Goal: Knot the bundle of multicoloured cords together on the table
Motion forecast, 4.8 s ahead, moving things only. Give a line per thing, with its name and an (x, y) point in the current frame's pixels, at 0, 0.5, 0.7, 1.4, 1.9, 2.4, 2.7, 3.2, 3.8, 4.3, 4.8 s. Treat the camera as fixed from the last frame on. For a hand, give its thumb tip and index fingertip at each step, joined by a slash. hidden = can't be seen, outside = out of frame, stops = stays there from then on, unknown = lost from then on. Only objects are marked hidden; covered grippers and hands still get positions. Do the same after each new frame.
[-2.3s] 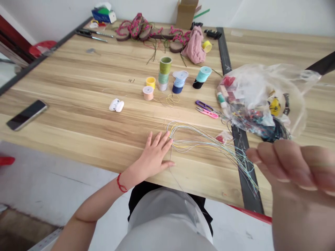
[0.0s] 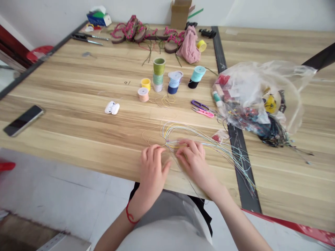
bundle of multicoloured cords: (192, 137) (193, 138) (193, 139) (194, 138) (190, 139) (182, 138) (181, 138) (189, 133) (191, 132) stops
left hand: (169, 160)/(167, 155) (176, 172)/(166, 157) (160, 167)/(153, 145) (171, 156)/(169, 135) (165, 159)/(169, 142) (166, 161)/(170, 142) stops
right hand: (179, 153)/(177, 156) (200, 148)/(199, 150) (221, 152)/(221, 154) (189, 156)/(187, 154) (196, 145)/(199, 144) (184, 137)/(183, 137) (183, 141)/(190, 147) (172, 137)/(173, 143) (172, 145)/(171, 146) stops

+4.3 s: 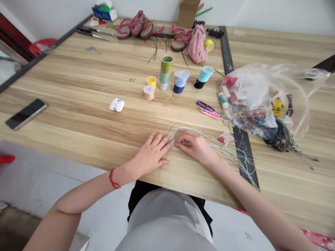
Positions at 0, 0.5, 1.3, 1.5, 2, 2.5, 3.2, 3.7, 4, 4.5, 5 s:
right hand: (175, 144)/(176, 146) (176, 143)/(176, 146) (176, 143)/(176, 146) (176, 143)/(175, 146) (175, 143)/(175, 146) (176, 143)/(176, 145) (185, 155)/(183, 145) (176, 158)/(175, 147) (175, 157)/(175, 148) (177, 156)/(177, 147) (177, 159)/(175, 149)

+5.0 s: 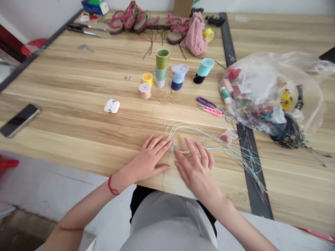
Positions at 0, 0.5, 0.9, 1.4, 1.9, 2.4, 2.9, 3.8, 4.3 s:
bundle of multicoloured cords: (197, 136) (197, 135) (197, 134) (196, 133) (195, 133) (196, 141) (199, 142) (201, 146) (202, 146)
left hand: (171, 167)/(172, 143) (171, 167)/(174, 143) (170, 167)/(172, 148) (169, 168)/(172, 146) (168, 171)/(173, 146) (168, 171)/(173, 146) (169, 170)/(174, 145) (168, 183)/(172, 185) (145, 165)/(145, 165)
right hand: (177, 161)/(175, 150) (176, 157)/(175, 148) (179, 152)/(178, 144) (184, 147)/(183, 146) (190, 147)/(187, 146) (214, 159)/(213, 160) unknown

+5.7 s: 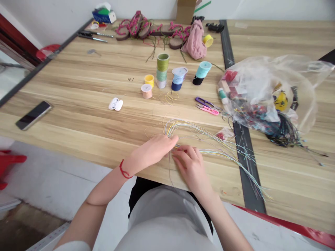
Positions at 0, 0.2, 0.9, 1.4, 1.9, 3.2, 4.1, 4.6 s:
left hand: (163, 147)/(171, 151) (165, 145)/(172, 151) (166, 167)/(159, 133) (151, 157)/(144, 132) (172, 159)/(171, 142) (166, 157)/(172, 143) stops
right hand: (175, 156)/(172, 154) (175, 153)/(170, 155) (218, 146)/(215, 146) (249, 170)/(250, 169) (194, 155)/(192, 155) (207, 136)/(207, 135) (173, 144)/(172, 147) (173, 142)/(173, 146)

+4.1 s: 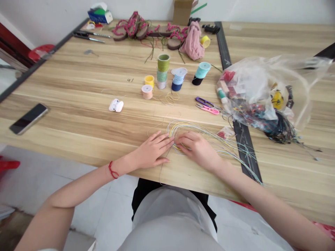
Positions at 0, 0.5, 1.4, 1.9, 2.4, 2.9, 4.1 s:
right hand: (177, 144)/(175, 147) (176, 142)/(176, 146) (177, 144)/(176, 146) (180, 140)/(183, 144) (175, 143)/(176, 145) (178, 142)/(176, 144) (178, 142)/(185, 147)

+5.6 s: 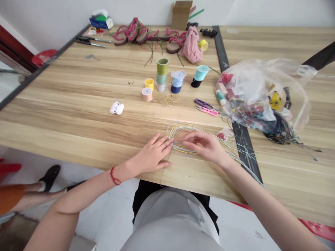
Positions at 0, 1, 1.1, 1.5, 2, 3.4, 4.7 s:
left hand: (171, 163)/(174, 146) (175, 162)/(178, 145) (181, 164)/(184, 149) (183, 171)/(185, 173) (148, 155)/(149, 159) (171, 177)/(176, 143) (169, 160)/(174, 143)
right hand: (183, 143)/(183, 141) (222, 160)/(236, 130) (209, 164)/(220, 135) (185, 175)/(192, 154) (182, 162)/(181, 149) (190, 151)/(186, 153) (223, 156)/(221, 158)

